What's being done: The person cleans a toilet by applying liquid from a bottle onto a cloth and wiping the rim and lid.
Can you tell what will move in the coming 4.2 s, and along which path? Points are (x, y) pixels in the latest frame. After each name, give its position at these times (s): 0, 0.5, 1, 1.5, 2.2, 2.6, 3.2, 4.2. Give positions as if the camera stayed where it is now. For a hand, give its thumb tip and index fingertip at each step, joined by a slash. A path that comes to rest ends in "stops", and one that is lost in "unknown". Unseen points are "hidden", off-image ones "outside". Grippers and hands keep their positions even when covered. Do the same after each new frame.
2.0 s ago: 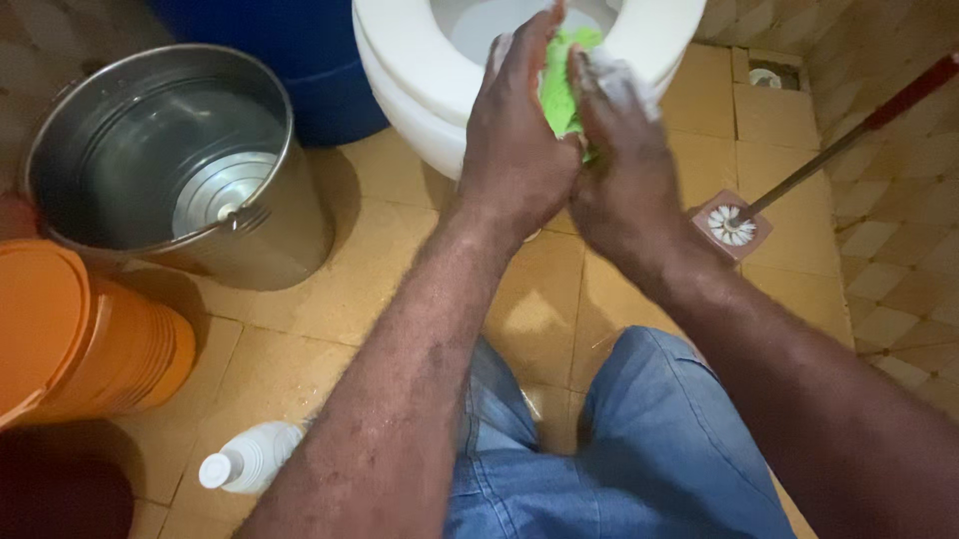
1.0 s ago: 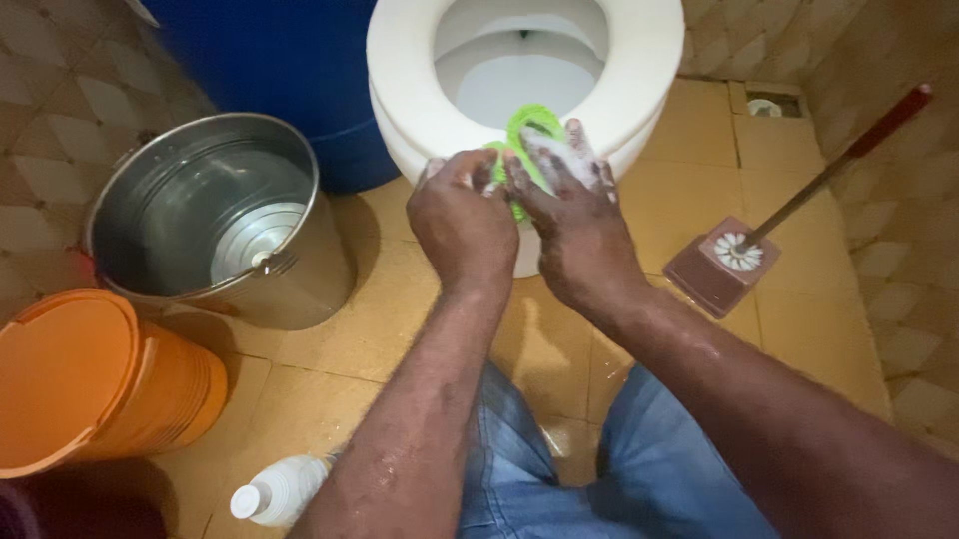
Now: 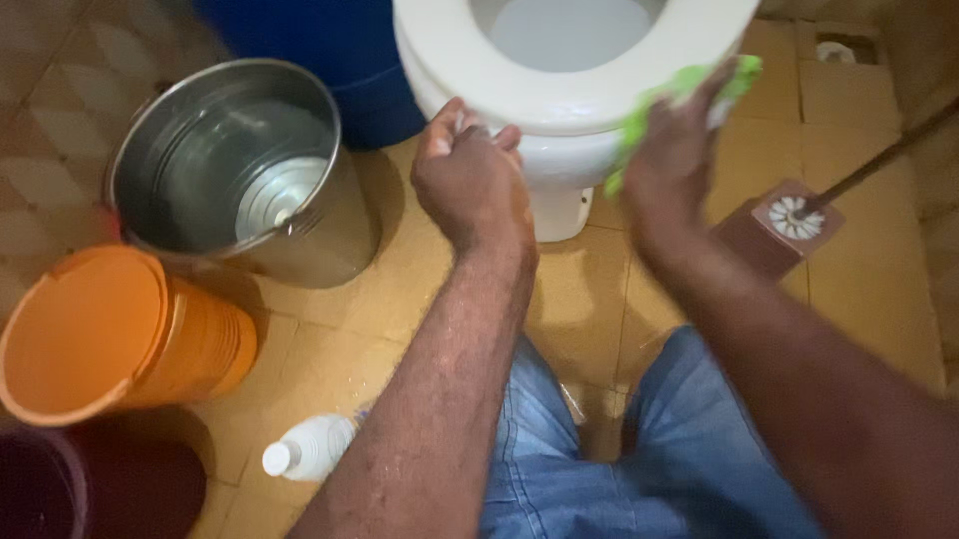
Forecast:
green mesh cloth: (674, 102) (694, 94) (688, 100) (703, 75) (712, 63) (683, 102) (695, 72) outside
white toilet seat: (569, 22) (569, 22) (569, 22) (569, 22) (569, 22) (569, 22) (569, 22) outside
left hand: (471, 119)/(460, 100) (481, 127)/(474, 117) (492, 127)/(475, 114) (491, 129)/(471, 114) (502, 135)/(476, 118) (505, 137)/(487, 121) (500, 142)/(480, 133) outside
right hand: (684, 97)/(729, 66) (687, 93)/(735, 54) (702, 83)/(752, 70) (680, 73)/(763, 30) (691, 54)/(781, 17) (629, 116)/(730, 52) (608, 129)/(690, 40) outside

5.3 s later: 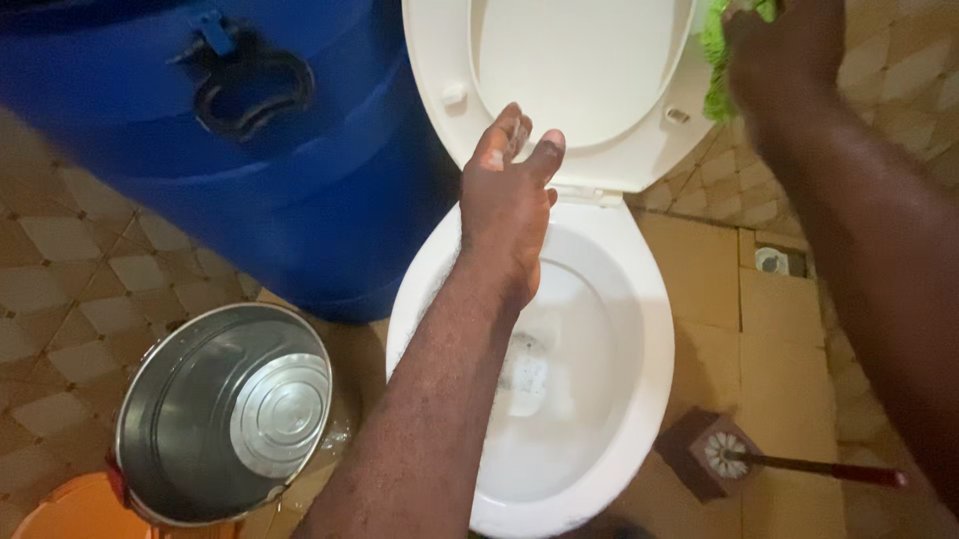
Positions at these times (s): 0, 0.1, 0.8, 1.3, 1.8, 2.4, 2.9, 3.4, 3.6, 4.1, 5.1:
green mesh cloth: (722, 52) (727, 61) (586, 294) (493, 399) (413, 364) (568, 214) (565, 220) (553, 285) (563, 297) (607, 219) (466, 211)
white toilet seat: (569, 67) (569, 67) (556, 177) stops
left hand: (552, 138)/(510, 113) (550, 144)/(510, 119) (566, 285)/(561, 254) (484, 377)/(482, 349) (405, 378)/(400, 343) (463, 275)/(453, 241) (492, 271)/(477, 242) (533, 252)/(547, 249) (537, 257)/(543, 258) (520, 246)/(511, 238) (455, 252)/(433, 233)
right hand: (737, 13)/outside (747, 17)/outside (572, 308)/(591, 233) (497, 430)/(489, 332) (431, 395)/(429, 366) (584, 210)/(590, 187) (596, 226)/(583, 209) (570, 276)/(557, 257) (559, 295)/(574, 254) (620, 229)/(632, 199) (487, 213)/(477, 187)

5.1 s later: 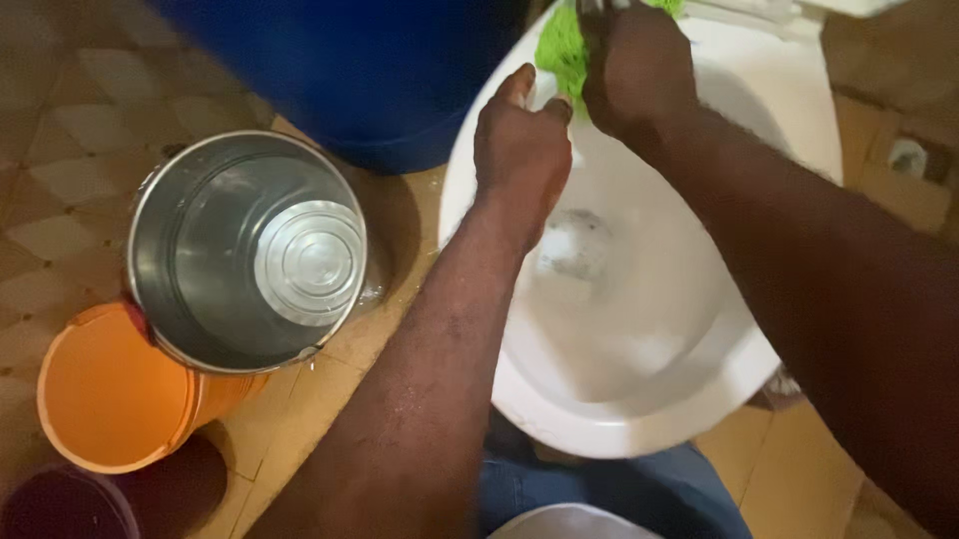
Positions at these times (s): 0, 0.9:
green mesh cloth: (569, 48) (730, 89)
left hand: (558, 107)/(523, 75) (515, 141)/(525, 96)
right hand: (602, 53)/(594, 7) (744, 118)/(774, 60)

